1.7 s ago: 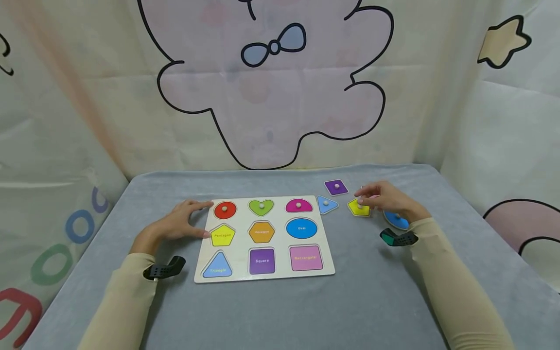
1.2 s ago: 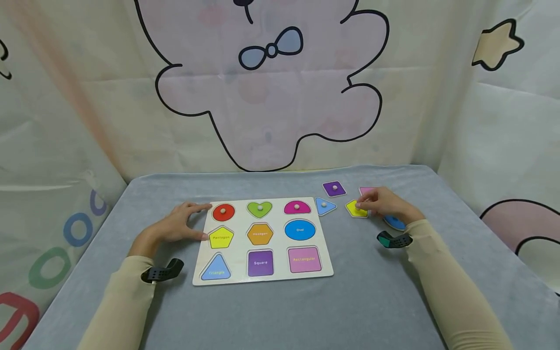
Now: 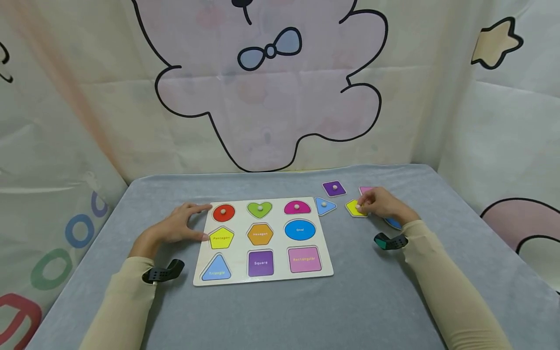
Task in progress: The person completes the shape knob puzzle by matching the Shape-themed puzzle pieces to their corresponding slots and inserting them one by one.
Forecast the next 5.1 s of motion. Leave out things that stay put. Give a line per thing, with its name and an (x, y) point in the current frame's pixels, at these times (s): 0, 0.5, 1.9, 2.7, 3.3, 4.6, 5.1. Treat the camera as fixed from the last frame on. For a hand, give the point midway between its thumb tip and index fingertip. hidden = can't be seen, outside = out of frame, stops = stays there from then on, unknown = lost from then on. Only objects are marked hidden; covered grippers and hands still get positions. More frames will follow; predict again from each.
yellow pentagon puzzle piece: (357, 208) (356, 207) (334, 209) (310, 217) (297, 220) (263, 229) (250, 232)
right hand: (363, 210) (362, 207) (340, 211) (315, 218) (302, 221) (267, 229) (254, 232)

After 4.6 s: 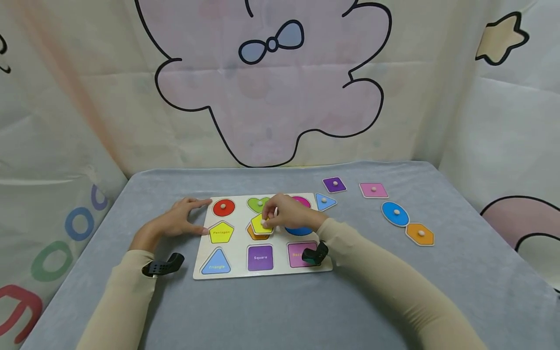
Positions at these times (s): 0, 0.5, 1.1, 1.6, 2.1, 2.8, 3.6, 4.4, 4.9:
yellow pentagon puzzle piece: (263, 225) (250, 228) (234, 231) (224, 231) stops
right hand: (267, 225) (254, 228) (237, 231) (228, 232) (222, 233) (222, 234) (222, 233) (236, 228) (263, 225)

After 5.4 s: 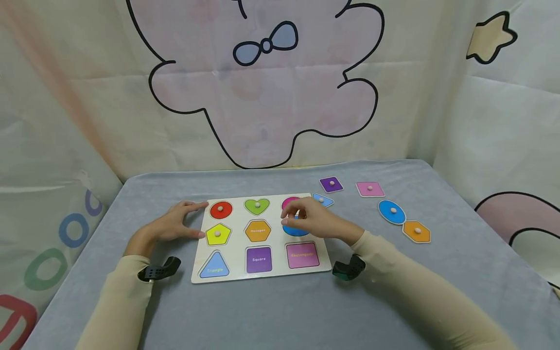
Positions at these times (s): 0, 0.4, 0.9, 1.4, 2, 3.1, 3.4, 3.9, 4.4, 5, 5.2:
orange hexagon puzzle piece: (417, 231) (417, 231) (417, 231) (417, 231) hidden (416, 231) (416, 231) (416, 231) (417, 233) (407, 234) (401, 232)
right hand: (285, 224) (309, 221) (338, 222) (366, 222) (396, 223) (422, 229) (421, 230) (422, 232) (423, 234) (415, 235) (409, 233)

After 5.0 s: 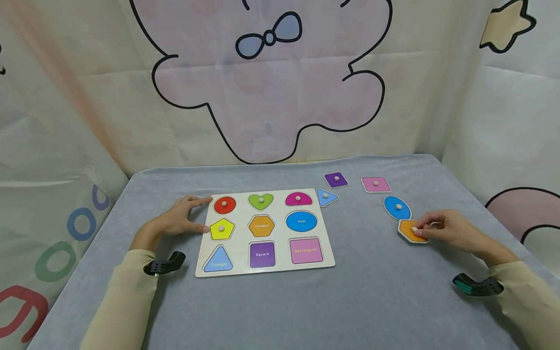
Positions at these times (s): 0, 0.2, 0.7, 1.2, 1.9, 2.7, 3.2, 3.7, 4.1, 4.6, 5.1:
orange hexagon puzzle piece: (413, 231) (407, 230) (393, 225) (380, 222) (361, 219) (338, 221) (325, 224) (315, 224) (304, 223) (292, 224) (278, 223)
right hand: (421, 232) (416, 231) (400, 227) (386, 224) (366, 221) (343, 221) (330, 224) (319, 224) (308, 225) (296, 224) (282, 224)

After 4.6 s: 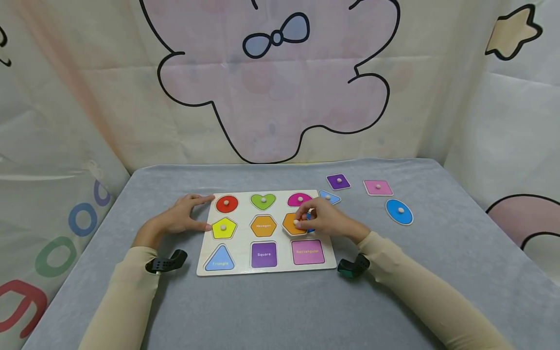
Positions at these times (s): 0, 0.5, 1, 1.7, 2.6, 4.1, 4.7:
orange hexagon puzzle piece: (295, 225) (281, 223) (265, 224) stops
right hand: (299, 225) (285, 224) (269, 225) (265, 227) (265, 224) (325, 188) (383, 181)

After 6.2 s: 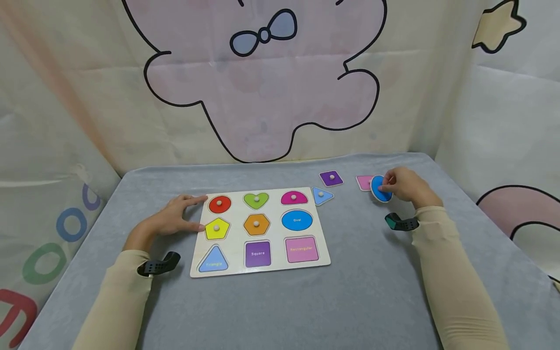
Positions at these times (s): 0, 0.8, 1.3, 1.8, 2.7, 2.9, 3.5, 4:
blue oval puzzle piece: (381, 189) (375, 183) (364, 185) (355, 186) (334, 196) (329, 197) (308, 206) (302, 213)
right hand: (388, 190) (381, 184) (369, 184) (362, 186) (340, 196) (334, 198) (314, 206) (306, 213)

